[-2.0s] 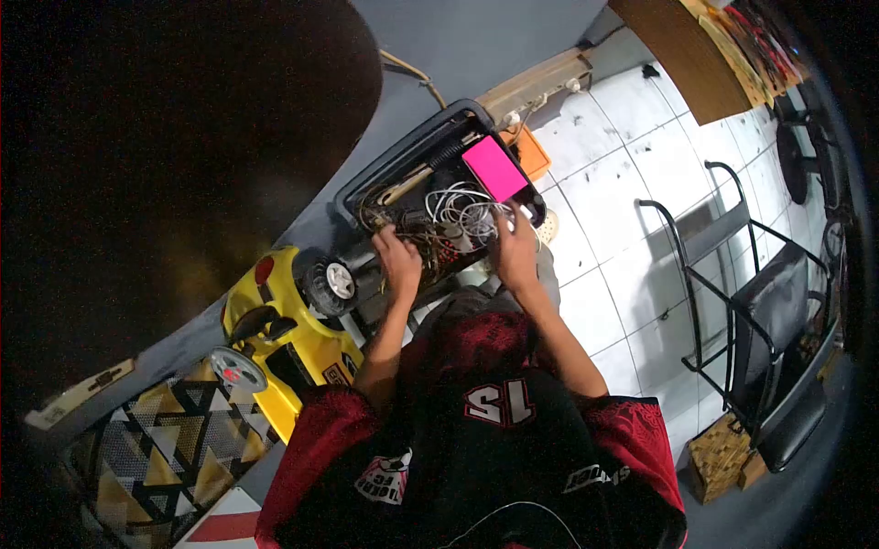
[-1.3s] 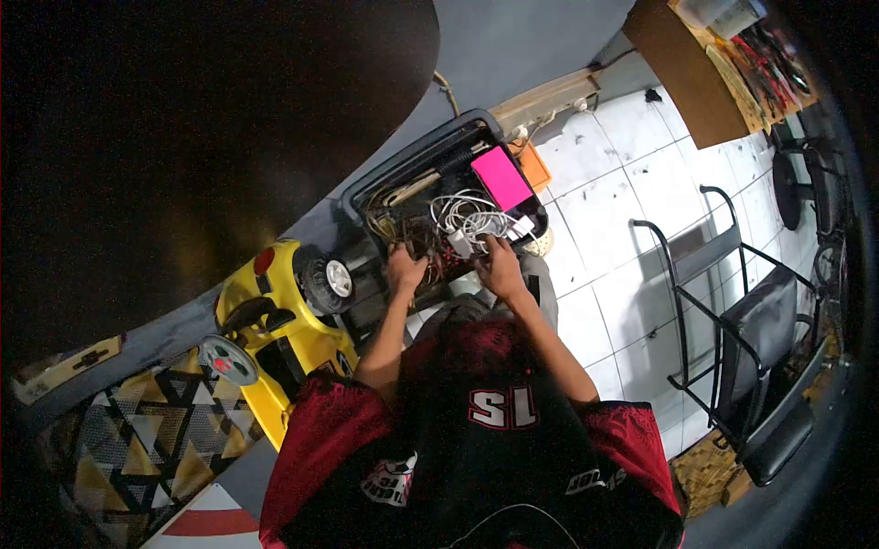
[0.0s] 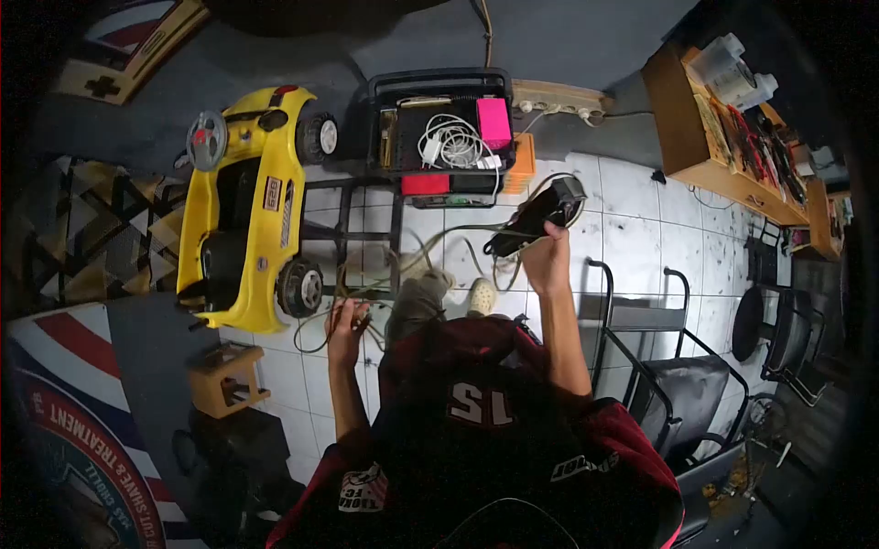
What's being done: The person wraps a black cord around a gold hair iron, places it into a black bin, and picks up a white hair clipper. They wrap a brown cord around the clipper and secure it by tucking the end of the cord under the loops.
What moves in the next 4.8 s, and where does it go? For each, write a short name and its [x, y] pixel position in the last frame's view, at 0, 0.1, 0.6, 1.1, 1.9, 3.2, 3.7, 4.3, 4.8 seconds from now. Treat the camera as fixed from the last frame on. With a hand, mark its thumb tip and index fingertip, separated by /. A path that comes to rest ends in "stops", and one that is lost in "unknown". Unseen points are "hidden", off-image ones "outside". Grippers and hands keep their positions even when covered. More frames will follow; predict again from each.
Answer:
black and cream corded hair clipper: [538, 220] [548, 229] [449, 347] [398, 429] [354, 480] [412, 470] [293, 508] [418, 479] [299, 514]
left hand: [351, 303]/[355, 301] [359, 318]/[356, 316] [449, 409]/[426, 341] [394, 456]/[385, 393] [353, 508]/[377, 466] [426, 496]/[429, 455] [282, 517]/[270, 483] [435, 501]/[442, 461] [302, 520]/[289, 488]
right hand: [555, 215]/[531, 202] [549, 231]/[542, 213] [458, 358]/[462, 323] [477, 439]/[474, 426] [405, 456]/[400, 411] [437, 446]/[442, 442] [530, 387]/[534, 385] [454, 449]/[457, 440] [526, 384]/[530, 383]

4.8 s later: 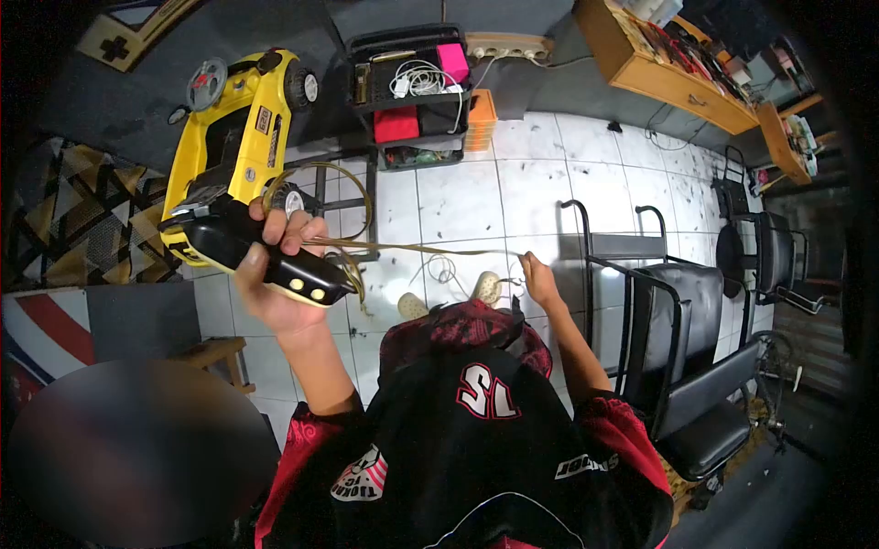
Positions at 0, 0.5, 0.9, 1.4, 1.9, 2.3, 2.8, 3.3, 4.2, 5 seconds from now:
black and cream corded hair clipper: [255, 251] [410, 256] [293, 245] [361, 260] [382, 249] [277, 255] [407, 252] [307, 253] [266, 252] [393, 256]
left hand: [256, 261]/[254, 214] [435, 271]/[437, 224] [285, 243]/[289, 205] [397, 276]/[377, 214] [391, 246]/[394, 215] [263, 262]/[270, 210] [432, 266]/[434, 214] [318, 264]/[306, 209] [314, 266]/[268, 204] [422, 277]/[437, 224]
right hand: [520, 258]/[524, 262] [466, 241]/[468, 245] [490, 262]/[499, 262] [515, 197]/[505, 208] [449, 270]/[459, 267] [508, 257]/[509, 251] [469, 216]/[471, 215] [491, 263]/[498, 259] [449, 293]/[458, 314] [482, 207]/[481, 228]

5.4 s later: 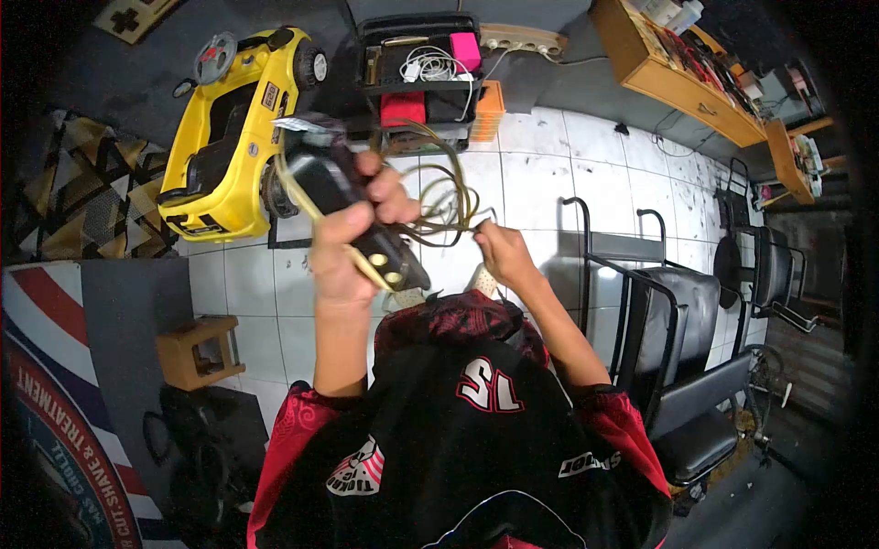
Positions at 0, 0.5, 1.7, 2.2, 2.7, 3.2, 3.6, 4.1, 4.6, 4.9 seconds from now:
black and cream corded hair clipper: [346, 206] [328, 242] [241, 287] [346, 232] [369, 225] [387, 230] [377, 235] [398, 234] [388, 226] [401, 223]
left hand: [354, 222]/[365, 166] [361, 270]/[360, 167] [265, 345]/[245, 229] [337, 230]/[387, 168] [372, 228]/[401, 166] [367, 224]/[426, 176] [373, 239]/[418, 203] [407, 251]/[437, 201] [385, 206]/[405, 200] [362, 205]/[401, 192]
right hand: [470, 238]/[482, 236] [516, 170]/[504, 191] [517, 186]/[513, 184] [584, 190]/[576, 188] [561, 203]/[557, 200] [458, 307]/[453, 228] [550, 210]/[535, 214] [460, 275]/[451, 219] [482, 260]/[494, 198] [438, 284]/[428, 246]

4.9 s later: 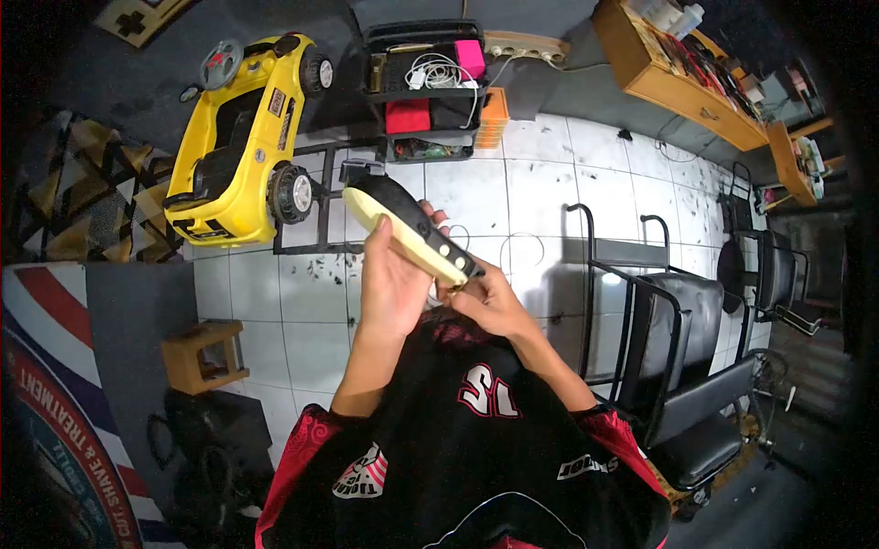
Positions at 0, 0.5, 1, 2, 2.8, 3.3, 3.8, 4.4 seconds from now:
black and cream corded hair clipper: [409, 231] [461, 260] [431, 270] [424, 267] [461, 282] [468, 323] [453, 281] [408, 248]
left hand: [372, 213]/[410, 201] [422, 304]/[439, 246] [452, 288]/[438, 250] [406, 253]/[438, 242] [464, 308]/[465, 273] [463, 350]/[460, 276] [461, 299]/[450, 255] [420, 251]/[407, 216]
right hand: [445, 291]/[435, 254] [519, 231]/[494, 229] [455, 269]/[460, 247] [466, 280]/[457, 270] [482, 320]/[480, 308] [473, 285]/[462, 255] [481, 265]/[481, 282] [477, 280]/[478, 284]

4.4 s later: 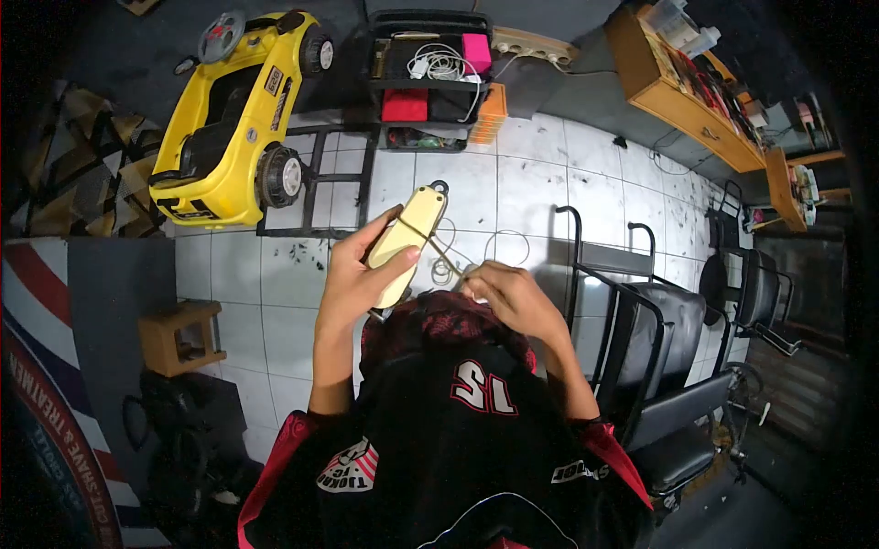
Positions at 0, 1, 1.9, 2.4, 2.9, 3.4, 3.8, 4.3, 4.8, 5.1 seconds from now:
black and cream corded hair clipper: [405, 247] [437, 283] [444, 308] [455, 320] [432, 267] [447, 290] [439, 271] [392, 233] [457, 315] [468, 332]
left hand: [418, 252]/[406, 213] [446, 301]/[432, 268] [436, 333]/[444, 297] [463, 337]/[476, 295] [436, 274]/[435, 252] [453, 316]/[454, 257] [442, 282]/[440, 238] [402, 241]/[389, 212] [456, 339]/[464, 304] [465, 359]/[480, 316]
right hand: [473, 284]/[472, 288] [480, 283]/[472, 300] [468, 314]/[455, 272] [491, 235]/[480, 225] [485, 294]/[494, 276] [474, 276]/[467, 267] [463, 271]/[456, 286] [493, 303]/[497, 299] [521, 230]/[509, 241] [503, 232]/[500, 243]

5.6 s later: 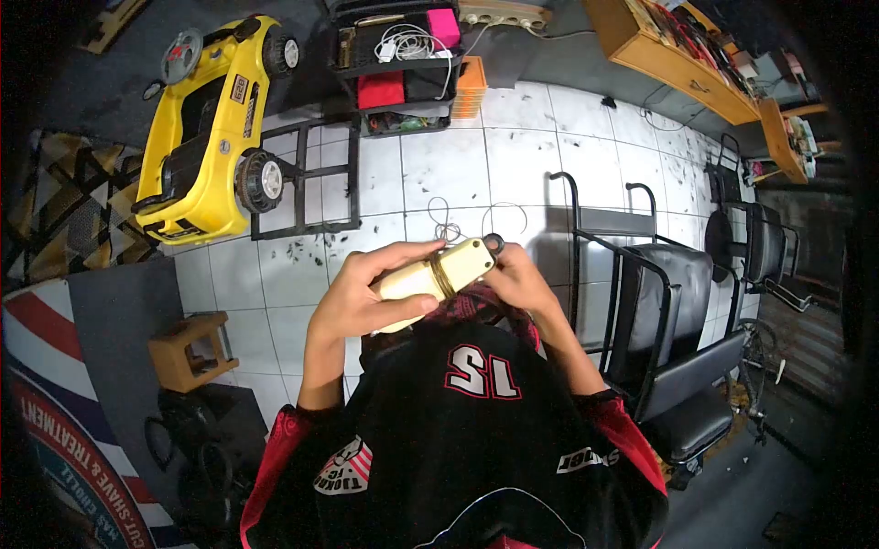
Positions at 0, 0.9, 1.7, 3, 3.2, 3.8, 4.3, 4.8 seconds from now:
black and cream corded hair clipper: [430, 283] [367, 246] [441, 313] [406, 266] [383, 250] [410, 258] [450, 319] [444, 302]
left hand: [430, 304]/[435, 249] [373, 253]/[365, 214] [450, 348]/[467, 279] [429, 289]/[417, 231] [405, 268]/[393, 216] [423, 279]/[413, 223] [449, 350]/[472, 302] [444, 334]/[453, 276]
right hand: [466, 271]/[459, 261] [537, 252]/[530, 271] [459, 201]/[466, 217] [465, 259]/[454, 263] [473, 256]/[469, 260] [470, 275]/[468, 284] [452, 251]/[453, 249] [461, 259]/[456, 240]

